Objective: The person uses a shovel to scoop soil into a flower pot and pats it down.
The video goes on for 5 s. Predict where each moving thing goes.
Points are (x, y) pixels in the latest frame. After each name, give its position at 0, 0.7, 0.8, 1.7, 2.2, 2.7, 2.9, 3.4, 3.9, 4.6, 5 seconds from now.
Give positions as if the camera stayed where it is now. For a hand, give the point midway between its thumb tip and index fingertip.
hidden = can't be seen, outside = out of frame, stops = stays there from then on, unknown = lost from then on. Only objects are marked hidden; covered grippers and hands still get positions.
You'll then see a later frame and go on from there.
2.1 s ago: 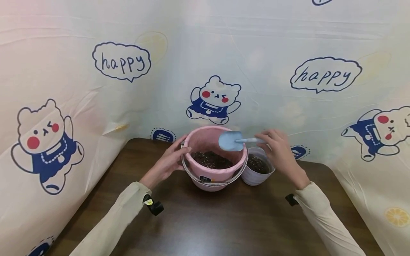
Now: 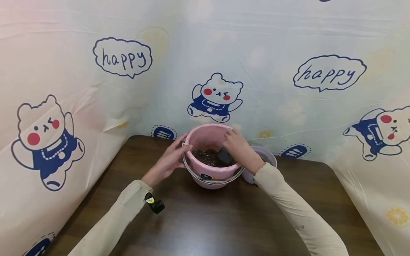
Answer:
small light blue shovel: (227, 152) (224, 158) (224, 158) (222, 159) (218, 157) (219, 162) (218, 162) (216, 158) (217, 155) (225, 145) (228, 144)
right hand: (223, 144) (220, 154) (220, 154) (220, 152) (220, 150) (220, 156) (219, 157) (218, 154) (221, 151) (230, 145) (233, 143)

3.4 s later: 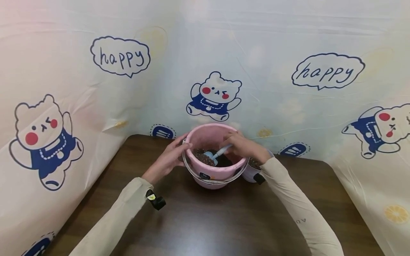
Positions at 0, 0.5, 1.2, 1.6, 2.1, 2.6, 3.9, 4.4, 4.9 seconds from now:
small light blue shovel: (215, 156) (216, 154) (224, 144) (227, 143) (240, 141) (249, 138) (277, 149) (279, 151) (278, 147)
right hand: (217, 153) (220, 150) (229, 144) (232, 142) (244, 141) (254, 138) (281, 150) (284, 151) (287, 147)

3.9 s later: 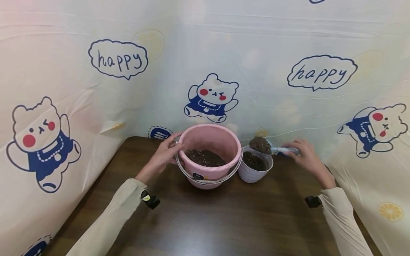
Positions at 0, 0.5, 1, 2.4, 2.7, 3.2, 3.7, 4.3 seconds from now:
small light blue shovel: (274, 149) (275, 151) (275, 147) (247, 133) (230, 140) (217, 151) (214, 157) (212, 157)
right hand: (278, 151) (281, 151) (284, 147) (256, 134) (238, 138) (217, 147) (216, 151) (211, 152)

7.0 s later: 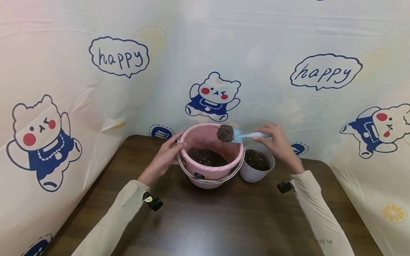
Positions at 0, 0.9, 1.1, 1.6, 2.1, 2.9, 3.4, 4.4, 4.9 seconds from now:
small light blue shovel: (241, 137) (269, 140) (273, 143) (278, 149) (281, 146) (277, 138) (254, 132) (219, 149) (209, 150)
right hand: (248, 137) (276, 143) (280, 146) (285, 149) (289, 144) (288, 138) (263, 134) (221, 142) (210, 146)

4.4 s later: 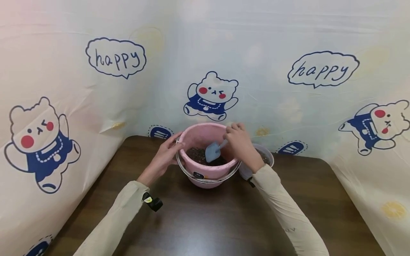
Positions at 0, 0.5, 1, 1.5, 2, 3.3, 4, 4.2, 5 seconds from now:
small light blue shovel: (218, 149) (208, 149) (206, 151) (208, 148) (215, 145) (254, 141) (270, 147) (273, 148) (276, 147)
right hand: (220, 141) (208, 145) (206, 147) (210, 145) (221, 141) (263, 142) (278, 149) (281, 150) (286, 148)

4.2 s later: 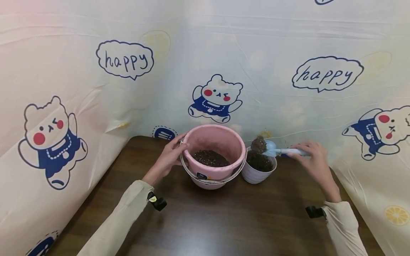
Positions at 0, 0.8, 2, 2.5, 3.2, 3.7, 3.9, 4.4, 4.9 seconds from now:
small light blue shovel: (276, 151) (280, 149) (276, 161) (273, 155) (273, 160) (271, 165) (273, 161) (270, 167) (266, 164)
right hand: (285, 153) (289, 150) (283, 160) (281, 158) (279, 164) (276, 169) (277, 166) (271, 172) (270, 168)

